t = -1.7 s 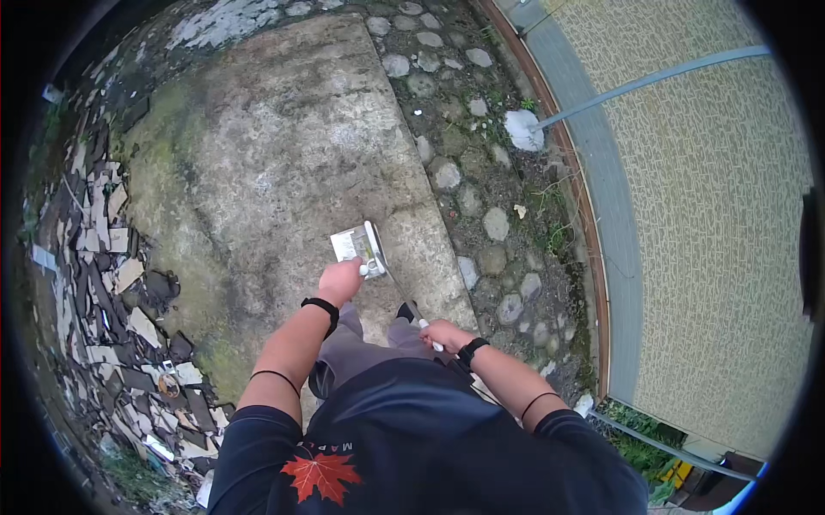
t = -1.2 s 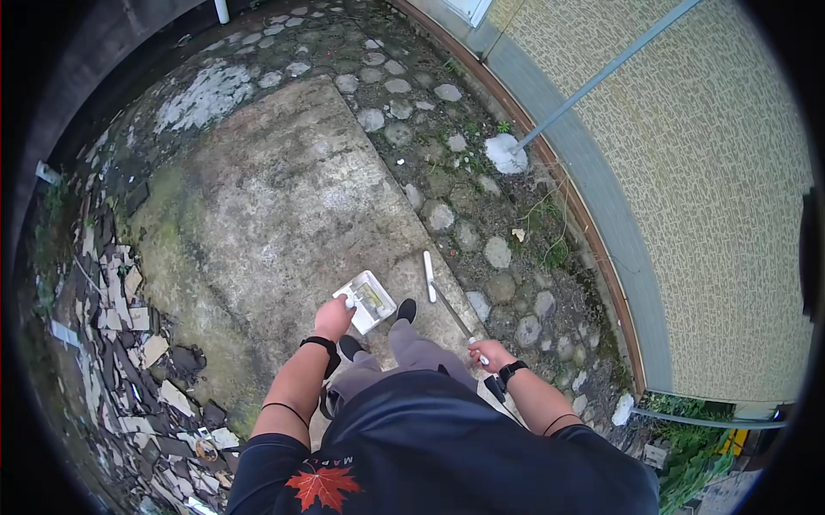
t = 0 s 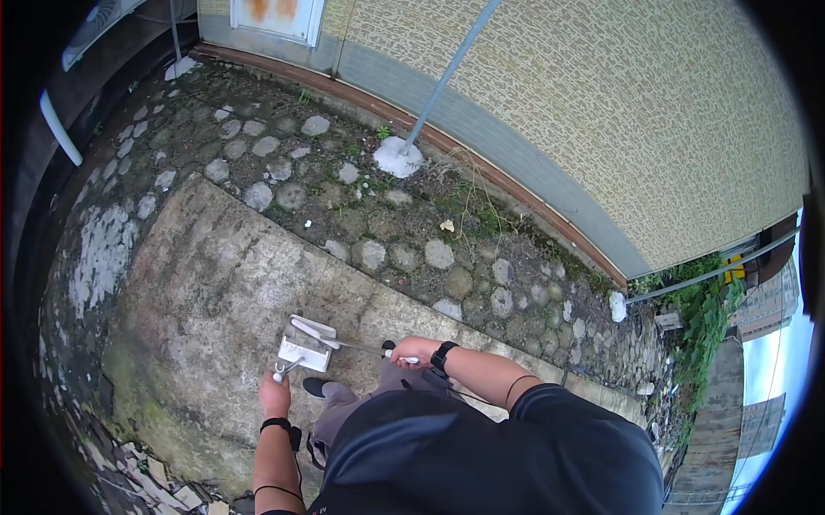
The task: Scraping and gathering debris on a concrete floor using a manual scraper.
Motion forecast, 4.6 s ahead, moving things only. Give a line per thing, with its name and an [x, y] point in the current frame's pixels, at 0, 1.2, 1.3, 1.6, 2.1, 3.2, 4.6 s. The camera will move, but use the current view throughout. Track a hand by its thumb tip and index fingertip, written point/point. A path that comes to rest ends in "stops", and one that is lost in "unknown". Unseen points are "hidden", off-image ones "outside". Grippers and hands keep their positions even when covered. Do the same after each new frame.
white long-handled dustpan: [304, 348] [329, 252] [329, 251] [344, 248] [401, 249] [418, 244] [414, 246]
white scraper broom with metal handle: [320, 335] [367, 250] [372, 250] [417, 249] [432, 244] [443, 241] [439, 242]
left hand: [285, 376]/[274, 377] [310, 268]/[300, 264] [312, 265]/[302, 262] [319, 254]/[310, 249] [363, 253]/[353, 251] [391, 240]/[380, 236] [386, 247]/[375, 243]
right hand: [391, 360]/[395, 362] [403, 308]/[408, 312] [404, 308]/[409, 312] [418, 312]/[421, 316] [441, 316]/[437, 317] [451, 306]/[449, 309] [453, 311]/[447, 312]

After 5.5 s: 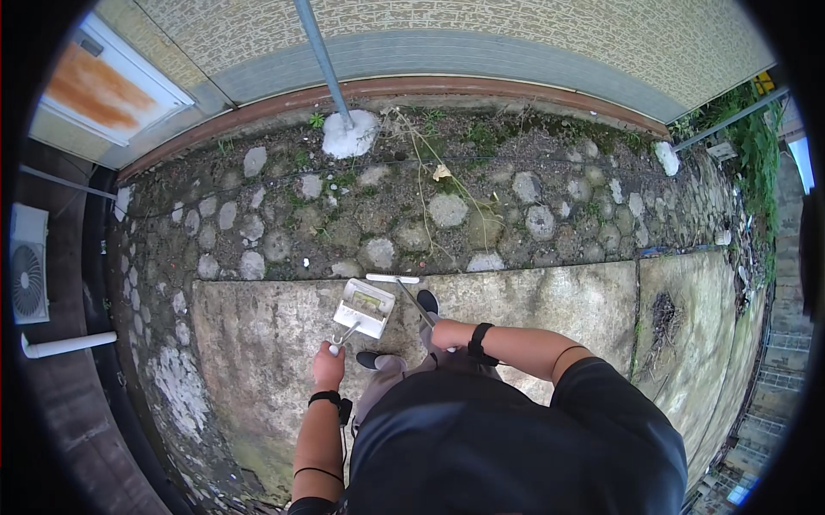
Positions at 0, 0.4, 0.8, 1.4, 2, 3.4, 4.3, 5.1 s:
white long-handled dustpan: [365, 309] [349, 329] [310, 349] [270, 367] [237, 362] [189, 383] [161, 387] [142, 378]
white scraper broom with metal handle: [397, 279] [376, 296] [328, 321] [265, 344] [237, 334] [181, 333] [167, 364] [134, 327]
left hand: [343, 348]/[332, 349] [317, 369]/[308, 370] [294, 391]/[288, 392] [266, 405]/[262, 408] [234, 401]/[233, 406] [189, 397]/[190, 399] [164, 393]/[165, 394] [149, 386]/[150, 389]
right hand: [446, 349]/[443, 346] [434, 357]/[427, 355] [395, 370]/[393, 369] [324, 370]/[330, 372] [283, 350]/[286, 350] [214, 349]/[214, 352] [180, 366]/[180, 367] [153, 328]/[153, 329]

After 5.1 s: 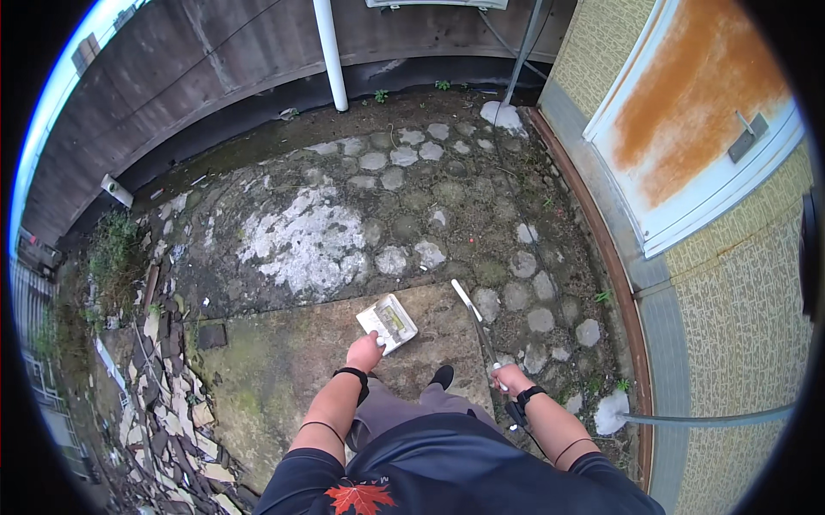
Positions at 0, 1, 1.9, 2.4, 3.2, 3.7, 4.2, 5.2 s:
white long-handled dustpan: [388, 323] [365, 320] stops
white scraper broom with metal handle: [469, 305] [433, 321] [426, 316] stops
left hand: [384, 347]/[375, 341] [357, 331]/[349, 327] [356, 327]/[348, 324] unknown
right hand: [493, 375]/[493, 378] [466, 375]/[468, 381] [460, 369]/[461, 375] stops

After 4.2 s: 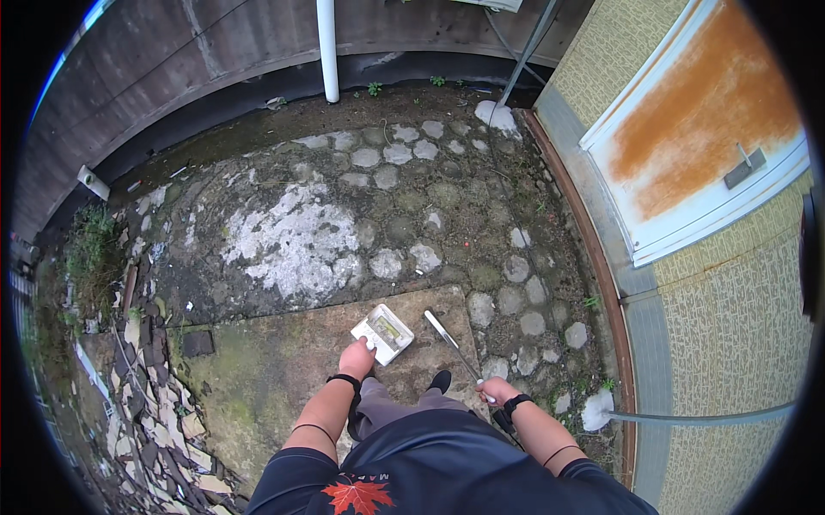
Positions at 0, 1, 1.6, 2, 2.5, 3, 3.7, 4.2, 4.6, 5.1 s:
white scraper broom with metal handle: [443, 333] [444, 334] [444, 333] [444, 332] [451, 316] [436, 312] [445, 298] [396, 319] [444, 280] [401, 324]
right hand: [476, 388]/[479, 393] [476, 387]/[481, 393] [476, 389]/[479, 394] [476, 386]/[480, 393] [481, 379]/[483, 384] [472, 384]/[479, 385] [477, 375]/[480, 379] [466, 385]/[469, 387] [468, 360]/[471, 365] [485, 399]/[486, 399]

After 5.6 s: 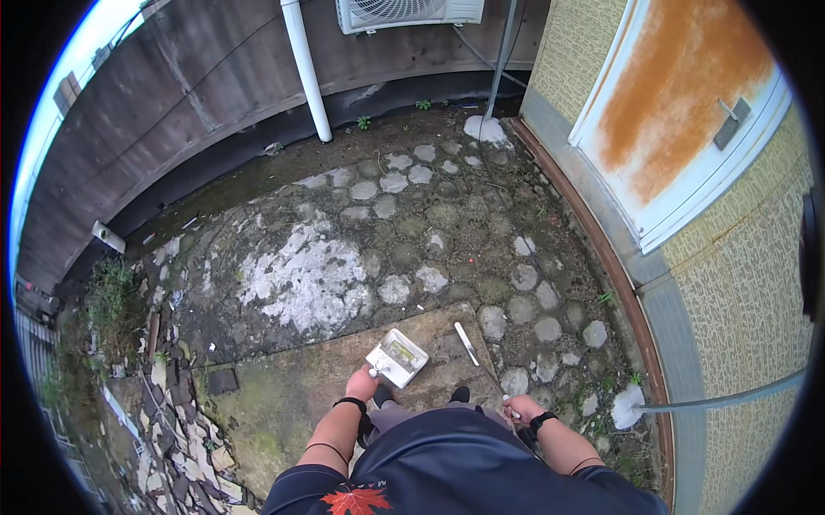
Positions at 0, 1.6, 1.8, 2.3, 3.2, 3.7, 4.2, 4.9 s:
white long-handled dustpan: [397, 359] [398, 373] [418, 397] [449, 432] [431, 452] [371, 488] outside [267, 505]
white scraper broom with metal handle: [468, 346] [469, 390] [501, 443] [494, 506] [426, 507] outside [196, 471] [200, 470]
left hand: [379, 377]/[370, 373] [359, 370]/[352, 366] [377, 388]/[371, 381] [424, 411]/[423, 401] [430, 413]/[435, 405] [390, 476]/[401, 472] outside outside
right hand: [502, 404]/[504, 408] [468, 471]/[468, 474] [469, 509]/outside outside outside [252, 489]/[248, 485] [210, 447]/[211, 447] [215, 449]/[216, 447]

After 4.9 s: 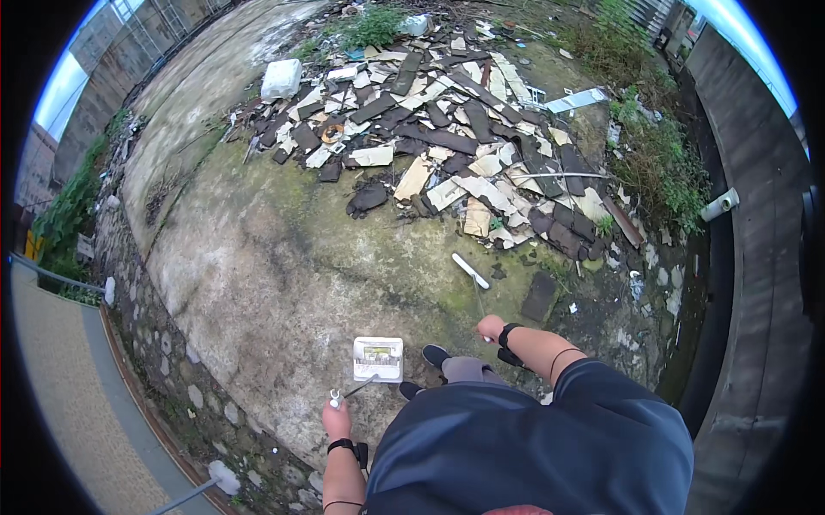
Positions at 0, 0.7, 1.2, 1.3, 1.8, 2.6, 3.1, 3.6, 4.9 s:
white long-handled dustpan: [378, 360] [410, 357] [480, 336] [486, 331] [494, 313] [446, 331] [373, 325] [360, 314] [276, 266]
white scraper broom with metal handle: [472, 273] [490, 313] [529, 302] [532, 301] [551, 283] [462, 313] [439, 273] [367, 294] [286, 251]
left hand: [343, 402]/[337, 403] [366, 383]/[359, 383] [420, 354]/[410, 351] [425, 351]/[415, 349] [449, 336]/[438, 334] [430, 342]/[422, 342] [362, 349]/[353, 348] [357, 325]/[350, 326] [281, 277]/[276, 279]
right hand: [477, 331]/[477, 337] [511, 375]/[515, 382] [538, 370]/[537, 374] [542, 369]/[539, 373] [567, 354]/[569, 358] [546, 346]/[549, 347] [480, 330]/[482, 333] [444, 308]/[447, 310] [352, 251]/[355, 252]

